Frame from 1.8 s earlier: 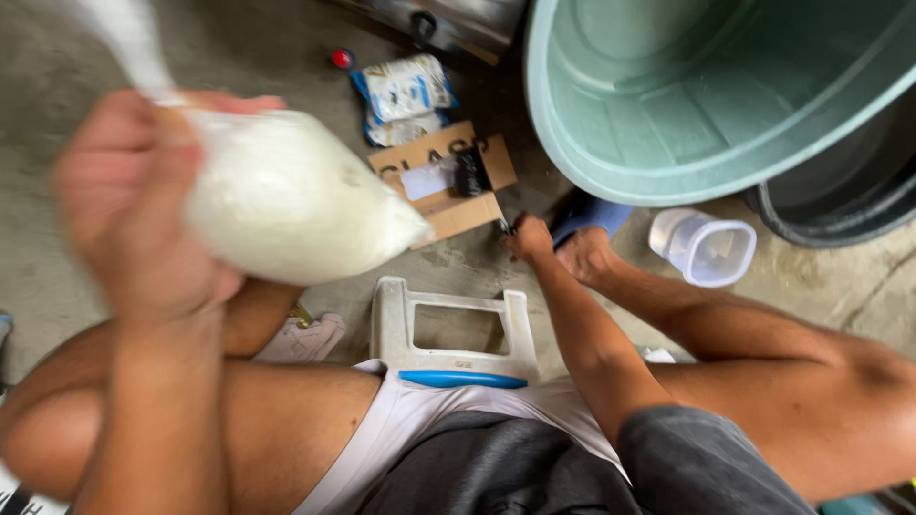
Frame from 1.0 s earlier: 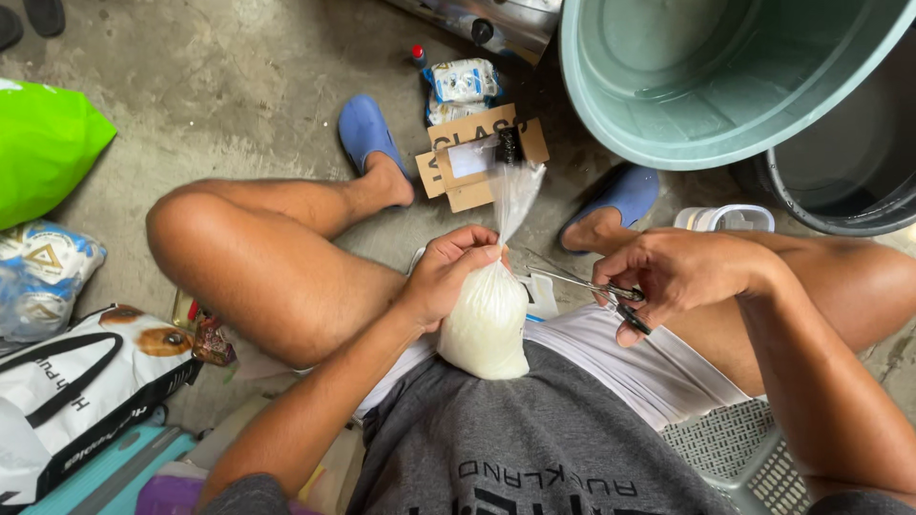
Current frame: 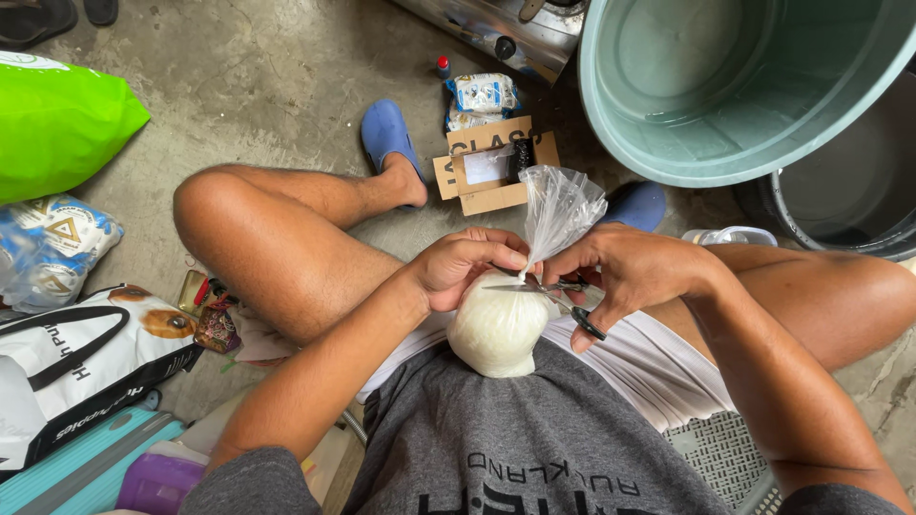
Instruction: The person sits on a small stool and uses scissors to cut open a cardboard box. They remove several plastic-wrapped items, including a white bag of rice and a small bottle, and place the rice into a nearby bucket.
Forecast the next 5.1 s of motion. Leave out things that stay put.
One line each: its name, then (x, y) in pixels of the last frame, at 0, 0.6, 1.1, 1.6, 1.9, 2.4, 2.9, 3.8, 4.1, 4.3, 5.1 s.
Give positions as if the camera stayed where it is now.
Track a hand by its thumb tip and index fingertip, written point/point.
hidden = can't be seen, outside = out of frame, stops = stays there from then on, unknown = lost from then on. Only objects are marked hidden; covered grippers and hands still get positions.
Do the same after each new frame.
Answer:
clear plastic bag of white granules: (498, 326) (506, 324) (513, 331) (516, 335) (517, 335) (518, 335) (515, 328) (511, 321) (510, 323) (499, 316) (458, 302)
black-handled scissors: (551, 293) (561, 300) (557, 303) (555, 308) (552, 307) (554, 304) (555, 296) (587, 185) (544, 195) (638, 65) (568, 200)
knotted clear plastic bag top: (558, 210) (496, 232) (514, 244) (516, 248) (512, 247) (517, 244) (508, 236) (496, 230) (492, 230) (558, 130) (489, 160)
left hand: (515, 260)/(530, 258) (534, 255)/(549, 272) (544, 265)/(551, 281) (546, 272)/(554, 279) (549, 273)/(549, 280) (549, 265)/(552, 270) (545, 254)/(544, 266) (533, 243)/(534, 265) (532, 252)/(542, 269) (507, 241)/(534, 277) (365, 323)/(473, 270)
right hand: (579, 355)/(561, 311) (585, 358)/(563, 310) (583, 374)/(556, 307) (586, 378)/(563, 314) (582, 378)/(548, 312) (589, 375)/(560, 312) (581, 360)/(553, 307) (568, 242)/(570, 211) (524, 216)/(531, 183) (579, 115)/(598, 87) (548, 193)/(568, 201)

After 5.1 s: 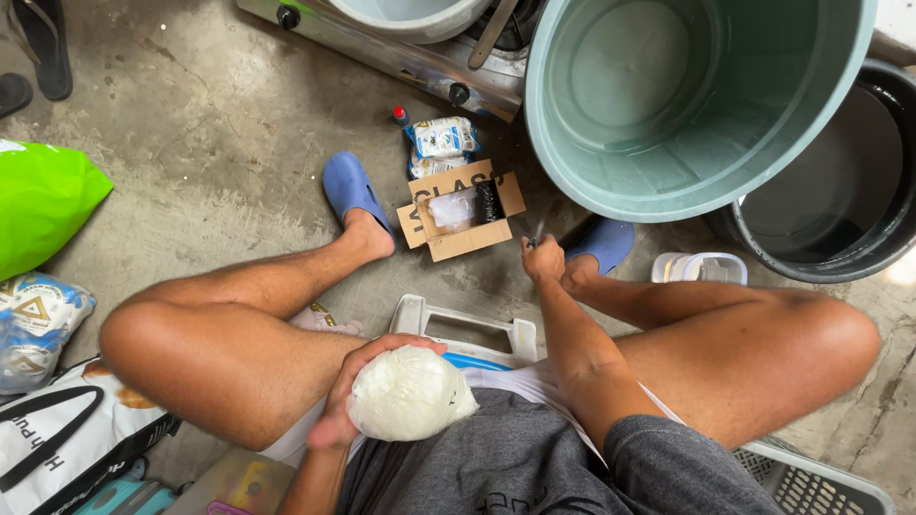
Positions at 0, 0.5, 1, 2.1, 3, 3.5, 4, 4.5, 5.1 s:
clear plastic bag of white granules: (408, 393) (424, 342) (405, 6) outside outside outside outside outside outside
black-handled scissors: (537, 236) (521, 248) stops
left hand: (304, 441)/(427, 348) (428, 382)/(429, 296) (430, 20)/outside outside outside outside outside outside outside
right hand: (514, 233)/(536, 238) (467, 243)/(472, 237) (388, 93)/outside outside outside outside outside outside outside

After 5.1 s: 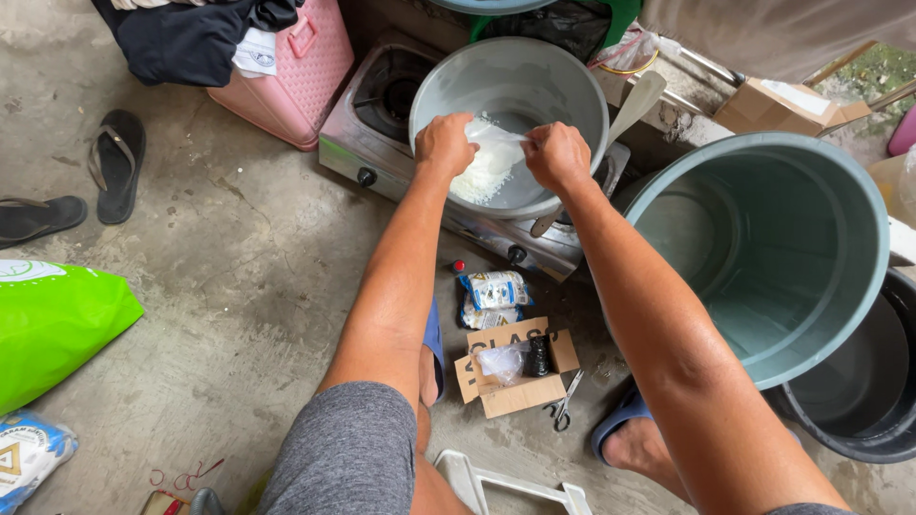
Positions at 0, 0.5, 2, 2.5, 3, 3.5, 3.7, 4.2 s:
clear plastic bag of white granules: (494, 143) (512, 154) (516, 362) (507, 359) (522, 369) (503, 369) (526, 354) hidden
small open cardboard box: (515, 366) (515, 366) (515, 366) (530, 357) (564, 365) (544, 363) (575, 373) hidden
black plastic wrapping: (540, 355) (540, 355) (540, 355) (540, 355) (541, 357) (544, 360) (573, 377) (679, 436)
left hand: (485, 139)/(478, 106) (500, 139)/(492, 133) (520, 356)/(515, 352) (530, 354)/(511, 338) (527, 372)/(517, 352) (521, 392)/(513, 357) (527, 384)/(518, 343) (611, 372)/(593, 377)
right hand: (519, 136)/(522, 129) (542, 129)/(534, 133) (523, 353)/(518, 329) (524, 355)/(538, 354) (529, 335)/(546, 321) (547, 352)/(554, 350) (599, 362)/(605, 365) (739, 426)/(744, 426)

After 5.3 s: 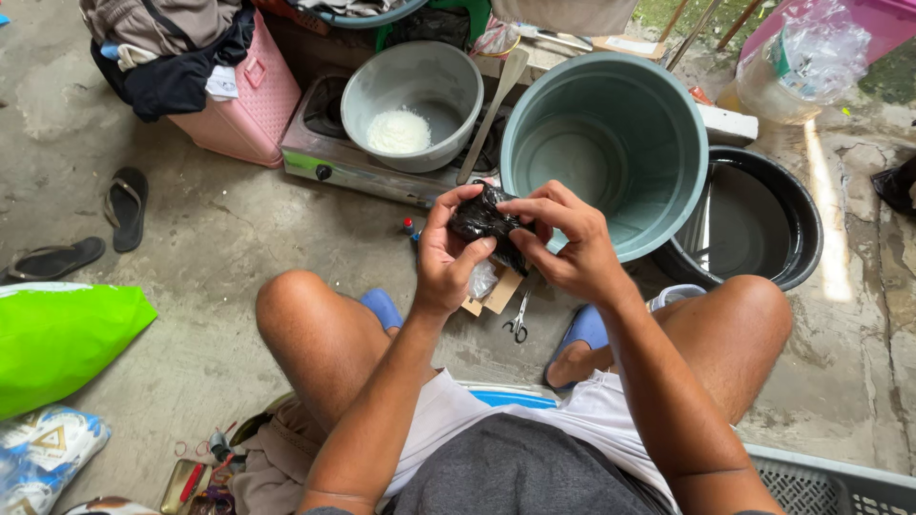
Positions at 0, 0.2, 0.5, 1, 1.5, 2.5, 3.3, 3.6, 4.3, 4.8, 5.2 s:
black plastic wrapping: (487, 222) (492, 230) (500, 258) (498, 268) (496, 275) (468, 260) (486, 284) (490, 283) (474, 291) (480, 299) (469, 300)
left hand: (489, 242)/(476, 189) (484, 241)/(487, 193) (492, 232)/(503, 211) (503, 238)/(510, 226) (503, 235)/(514, 232) (466, 214)/(476, 219) (505, 263)/(498, 244) (496, 271)/(484, 245) (492, 268)/(479, 250) (479, 287)/(478, 256) (478, 296)/(465, 257)
right hand: (515, 239)/(504, 206) (518, 244)/(503, 217) (522, 257)/(504, 241) (525, 284)/(523, 254) (505, 289)/(520, 273) (506, 300)/(551, 291) (511, 280)/(526, 273) (523, 264)/(532, 268) (501, 279)/(510, 271) (506, 275)/(508, 276) (491, 285)/(485, 254)

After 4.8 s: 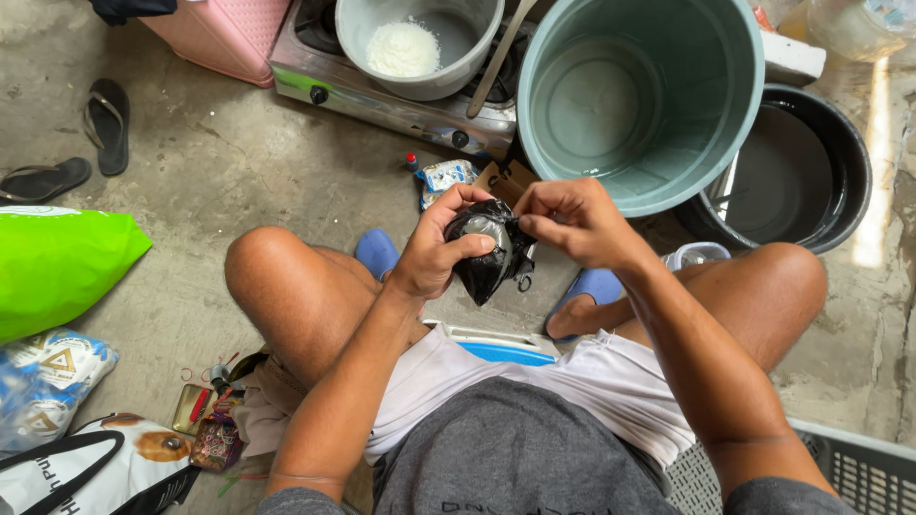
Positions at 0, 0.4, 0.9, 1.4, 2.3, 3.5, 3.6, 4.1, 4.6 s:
small open cardboard box: (504, 189) (504, 189) (504, 189) (504, 189) (504, 189) (504, 189) (504, 189) (486, 157) (503, 221)
black plastic wrapping: (487, 248) (475, 249) (485, 235) (476, 216) (503, 216) (478, 229) (474, 228) (478, 240) hidden
small knotted bag of yellow liquid: (484, 239) (471, 240) (486, 234) (467, 208) (461, 201) (420, 179) (422, 175) (442, 158) (477, 158)
left hand: (486, 240)/(488, 203) (485, 249)/(473, 204) (476, 241)/(480, 194) (501, 202)/(484, 196) (447, 173)/(463, 163) (398, 144)/(408, 146) (399, 143)/(408, 144) (416, 135)/(428, 134) (468, 127)/(479, 126)
right hand: (519, 228)/(520, 230) (501, 239)/(496, 203) (518, 207)/(506, 198) (502, 211)/(501, 190) (515, 204)/(511, 196) (478, 213)/(485, 212) (467, 200)/(474, 206) (463, 229)/(463, 210) (508, 111)/(491, 119)

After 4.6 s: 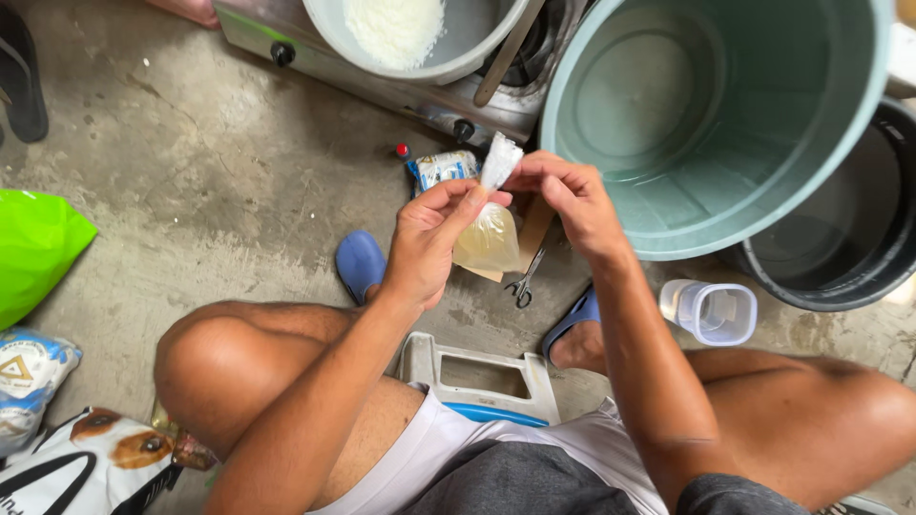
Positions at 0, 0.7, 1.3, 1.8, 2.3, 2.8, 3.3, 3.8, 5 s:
small knotted bag of yellow liquid: (487, 237) (548, 426) (413, 419) (376, 407) (406, 418) (395, 490) outside outside (344, 492)
left hand: (479, 195)/(493, 190) (560, 384)/(572, 359) (317, 385)/(331, 370) (259, 396)/(256, 395) (299, 390)/(300, 363) outside/(321, 507) outside outside (320, 482)/(319, 461)
right hand: (536, 181)/(510, 179) (615, 360)/(600, 342) (505, 411)/(469, 385) (483, 398)/(472, 387) (501, 440)/(500, 427) (492, 429)/(502, 407) outside (394, 507)/(380, 494) (362, 469)/(361, 473)

